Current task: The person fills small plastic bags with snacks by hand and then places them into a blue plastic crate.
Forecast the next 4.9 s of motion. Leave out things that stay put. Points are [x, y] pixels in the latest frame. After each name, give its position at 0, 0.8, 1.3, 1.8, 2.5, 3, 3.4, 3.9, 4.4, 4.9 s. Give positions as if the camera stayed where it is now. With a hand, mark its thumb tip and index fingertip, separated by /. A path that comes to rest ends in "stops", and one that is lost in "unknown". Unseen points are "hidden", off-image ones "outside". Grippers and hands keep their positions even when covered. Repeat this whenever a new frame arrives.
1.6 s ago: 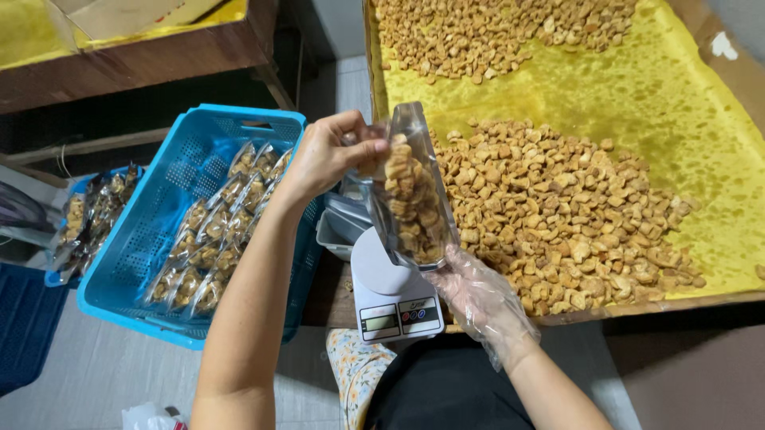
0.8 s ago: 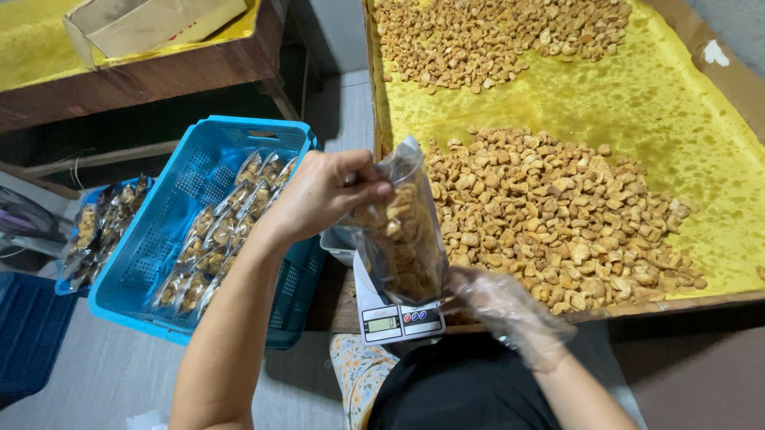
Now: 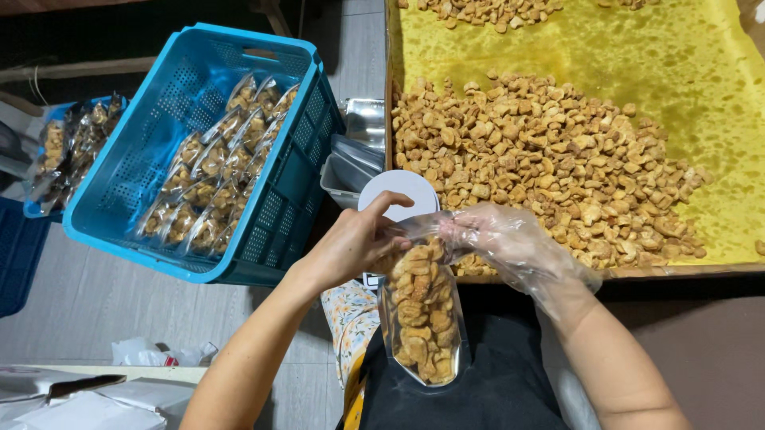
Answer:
clear and silver snack pouch: [422, 305] [422, 306] [426, 306] [387, 302] [165, 72] [217, 134] [197, 120] hidden hidden hidden
clear and silver snack pouch: hidden hidden hidden hidden hidden hidden hidden [358, 160] [326, 165] [494, 162]
left hand: [408, 239]/[405, 212] [436, 226]/[430, 217] [391, 265]/[375, 249] [354, 245]/[367, 242] [148, 90]/[141, 59] [211, 141]/[210, 138] [195, 119]/[199, 122] [358, 161]/[331, 149] [327, 165]/[329, 171] [496, 198]/[489, 202]
right hand: [439, 234]/[443, 239] [461, 238]/[448, 225] [452, 234]/[445, 227] [397, 229]/[394, 236] [187, 50]/[164, 45] [206, 104]/[205, 106] [261, 83]/[235, 73] [484, 148]/[478, 135] [567, 205]/[564, 190] [509, 191]/[497, 190]

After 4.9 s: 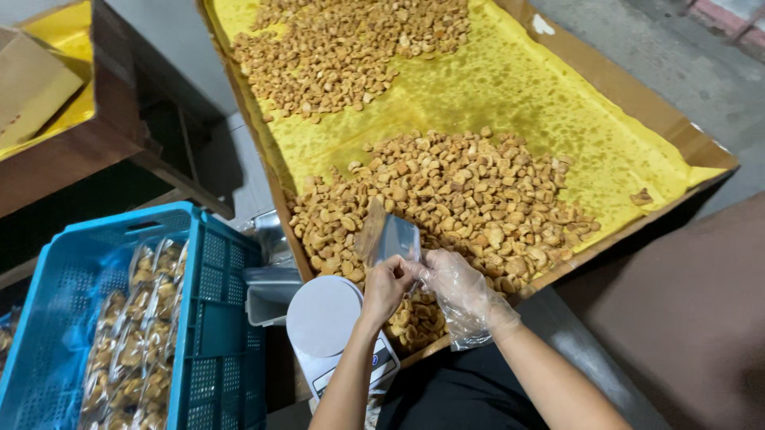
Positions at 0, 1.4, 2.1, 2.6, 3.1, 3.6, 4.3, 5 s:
clear and silver snack pouch: [391, 240] [407, 239] [414, 256] [414, 250] [434, 246] [413, 240] [369, 238] [371, 237]
left hand: [410, 267]/[406, 273] [402, 274]/[381, 234] [351, 255]/[349, 250] [355, 243]/[349, 235] [362, 250]/[365, 260] [384, 260]/[385, 246] [349, 263]/[355, 227] [351, 249]/[354, 215]
right hand: [412, 266]/[403, 266] [417, 240]/[409, 241] [467, 243]/[465, 252] [465, 250]/[463, 257] [491, 232]/[491, 239] [431, 261]/[428, 256] [472, 141]/[486, 116] [447, 202]/[448, 183]

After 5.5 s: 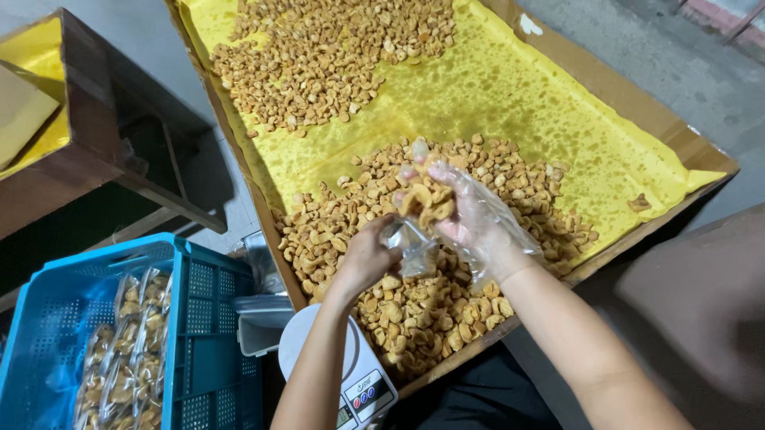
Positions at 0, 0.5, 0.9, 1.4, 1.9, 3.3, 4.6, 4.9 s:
clear and silver snack pouch: [411, 247] [407, 241] [398, 241] [353, 270] [338, 274] [407, 232] [356, 249] [351, 251]
handful of golden snacks: [427, 198] [398, 225] hidden hidden hidden hidden hidden hidden
handful of golden snacks: hidden hidden hidden hidden [422, 215] [398, 208] hidden hidden
left hand: [396, 252]/[393, 216] [402, 244]/[390, 212] [383, 244]/[376, 212] [338, 286]/[339, 249] [324, 295]/[321, 256] [405, 238]/[386, 203] [334, 251]/[342, 225] [329, 255]/[333, 224]
right hand: [432, 169]/[413, 164] [387, 189]/[392, 187] [418, 202]/[396, 190] [407, 233]/[420, 189] [421, 247]/[413, 208] [414, 169]/[404, 175] [426, 292]/[414, 266] [437, 280]/[425, 271]

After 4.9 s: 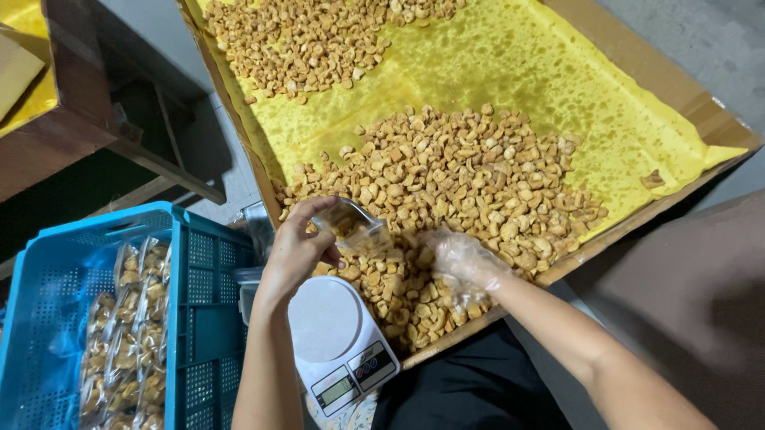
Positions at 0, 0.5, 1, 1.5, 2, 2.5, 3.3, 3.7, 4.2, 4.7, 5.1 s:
clear and silver snack pouch: [354, 229] [381, 219] [399, 222] [365, 234] [360, 238] [382, 225] [395, 223] [374, 242] [312, 290] [281, 358] [271, 368]
handful of golden snacks: [422, 252] [418, 164] [382, 175] hidden hidden hidden hidden hidden hidden hidden hidden
handful of golden snacks: hidden hidden hidden hidden hidden [461, 201] [376, 190] hidden hidden hidden hidden
left hand: [331, 233]/[336, 202] [368, 218]/[367, 182] [376, 205]/[381, 184] [345, 236]/[357, 206] [333, 241]/[343, 212] [360, 229]/[368, 190] [375, 213]/[383, 183] [352, 237]/[354, 201] [284, 302]/[287, 258] [250, 358]/[245, 321] [212, 416]/[169, 384]
right hand: [440, 260]/[428, 251] [424, 136]/[398, 145] [365, 169]/[359, 159] [494, 187]/[502, 184] [459, 230]/[449, 207] [443, 198]/[439, 199] [376, 145]/[364, 147] [444, 190]/[436, 178] [449, 269]/[433, 250] [427, 283]/[422, 267] [433, 285]/[428, 265]

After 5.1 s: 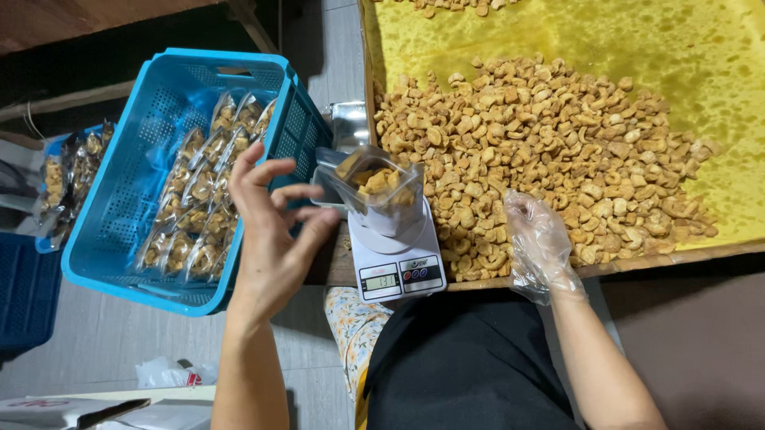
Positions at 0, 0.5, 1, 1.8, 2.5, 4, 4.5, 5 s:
clear and silver snack pouch: [380, 191] [380, 191] [411, 155] [449, 100] [426, 140] [406, 328] [390, 334] [157, 149]
left hand: [325, 205]/[295, 168] [376, 226]/[334, 154] [387, 134]/[376, 135] [429, 103]/[367, 18] [420, 88]/[404, 57] [383, 267]/[375, 258] [331, 276]/[326, 254] [119, 166]/[131, 119]
right hand: [511, 216]/[511, 198] [511, 218]/[510, 202] [519, 185]/[513, 195] [493, 168]/[473, 155] [472, 196]/[445, 185] [410, 249]/[407, 246] [392, 256]/[403, 261] [182, 113]/[159, 104]

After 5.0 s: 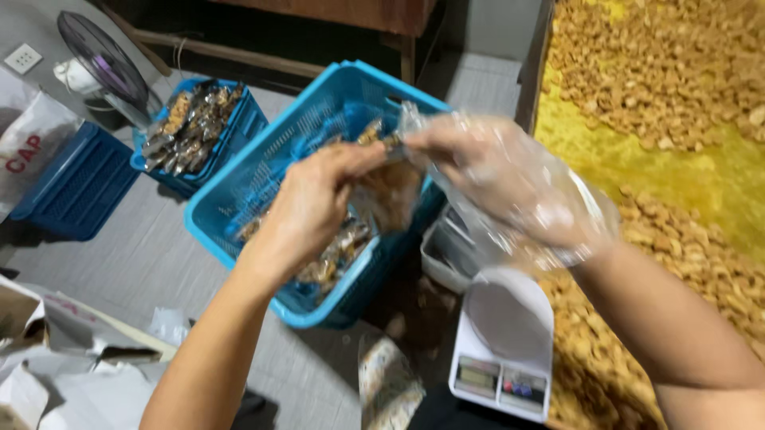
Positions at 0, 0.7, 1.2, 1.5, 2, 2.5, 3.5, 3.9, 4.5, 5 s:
clear and silver snack pouch: [388, 189] [355, 125] [355, 141] [357, 130] [357, 130] [357, 130] hidden hidden hidden hidden
clear and silver snack pouch: hidden hidden hidden hidden [461, 247] [464, 230] [657, 317] [663, 319] outside [689, 337]
left hand: [346, 187]/[383, 156] [343, 131]/[348, 113] [356, 140]/[341, 124] [430, 160]/[428, 146] [455, 243]/[431, 232] [464, 229]/[464, 232] [635, 342]/[649, 337] [640, 354]/[672, 324] [634, 318]/[626, 265] [595, 277]/[591, 270]
right hand: [426, 168]/[409, 150] [363, 102]/[357, 96] [395, 118]/[372, 98] [483, 138]/[472, 119] [668, 337]/[664, 313] [683, 355]/[684, 330] [664, 352]/[648, 357] [696, 346]/[680, 338] [750, 358]/[726, 331] outside/[764, 384]

